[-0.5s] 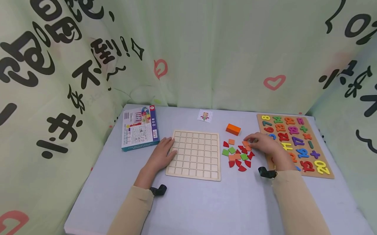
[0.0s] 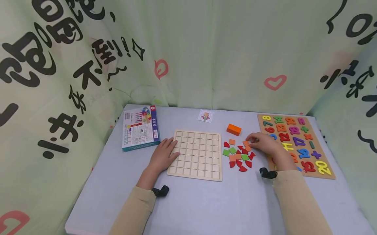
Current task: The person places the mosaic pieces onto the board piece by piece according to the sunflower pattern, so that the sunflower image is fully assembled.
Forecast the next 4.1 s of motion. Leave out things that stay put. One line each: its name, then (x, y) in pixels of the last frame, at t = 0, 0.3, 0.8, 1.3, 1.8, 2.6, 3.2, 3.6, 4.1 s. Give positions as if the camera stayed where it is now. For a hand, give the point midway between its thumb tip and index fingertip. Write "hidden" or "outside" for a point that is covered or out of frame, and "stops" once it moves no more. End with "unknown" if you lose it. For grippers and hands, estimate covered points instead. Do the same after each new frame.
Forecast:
orange square tile: (246, 143) (246, 142) (239, 137) (217, 138) (202, 140) (197, 140) stops
right hand: (251, 142) (250, 142) (244, 138) (222, 138) (208, 140) (203, 139) (203, 139) (203, 139) (213, 137)

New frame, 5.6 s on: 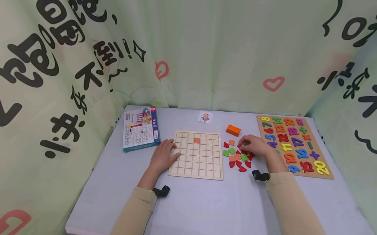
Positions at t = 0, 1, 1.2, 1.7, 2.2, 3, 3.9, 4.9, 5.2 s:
red triangle tile: (240, 146) (239, 146) (239, 145) (237, 142) (219, 138) (194, 139) (191, 141) stops
right hand: (243, 146) (244, 146) (244, 146) (242, 143) (225, 138) (200, 139) (198, 139) (214, 135) (230, 138)

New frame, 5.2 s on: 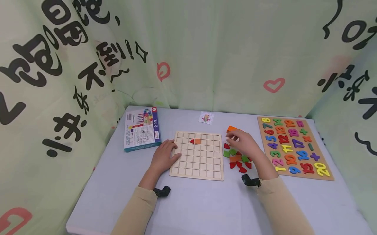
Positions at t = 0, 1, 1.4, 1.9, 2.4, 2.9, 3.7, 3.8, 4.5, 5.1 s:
red triangle tile: (253, 155) (253, 155) (253, 155) (253, 155) (246, 148) (229, 142) (209, 141) (207, 141) (203, 142) (203, 142)
right hand: (230, 138) (256, 154) (255, 154) (256, 154) (251, 148) (234, 143) (215, 140) (213, 140) (208, 142) (208, 141)

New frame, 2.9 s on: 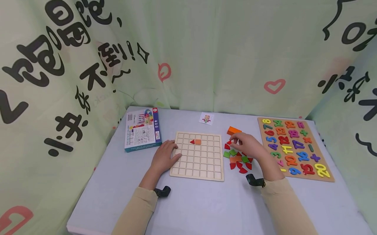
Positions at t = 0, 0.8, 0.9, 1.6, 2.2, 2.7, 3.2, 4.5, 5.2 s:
red triangle tile: (229, 142) (210, 141) (208, 141) (204, 142) stops
right hand: (234, 143) (215, 141) (213, 141) (209, 142) (208, 142) (209, 141) (224, 140) (238, 144) (239, 144)

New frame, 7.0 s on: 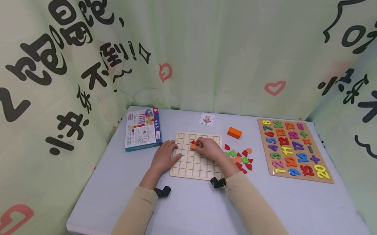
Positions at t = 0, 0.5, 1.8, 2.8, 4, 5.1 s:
orange round tile: (249, 151) (249, 151) (249, 151) (249, 151) (248, 150) (230, 145)
right hand: (199, 145) (198, 146) (210, 143) (251, 147) (252, 150) (234, 146)

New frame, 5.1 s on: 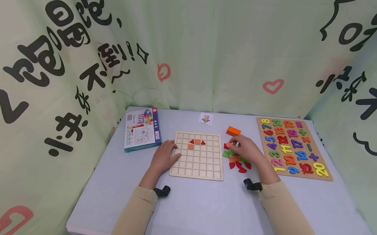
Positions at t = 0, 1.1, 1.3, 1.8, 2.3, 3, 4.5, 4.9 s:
orange round tile: (229, 144) (199, 146) stops
right hand: (233, 145) (203, 146) (203, 146) (202, 146) (202, 147) (206, 145) (243, 157) (242, 158)

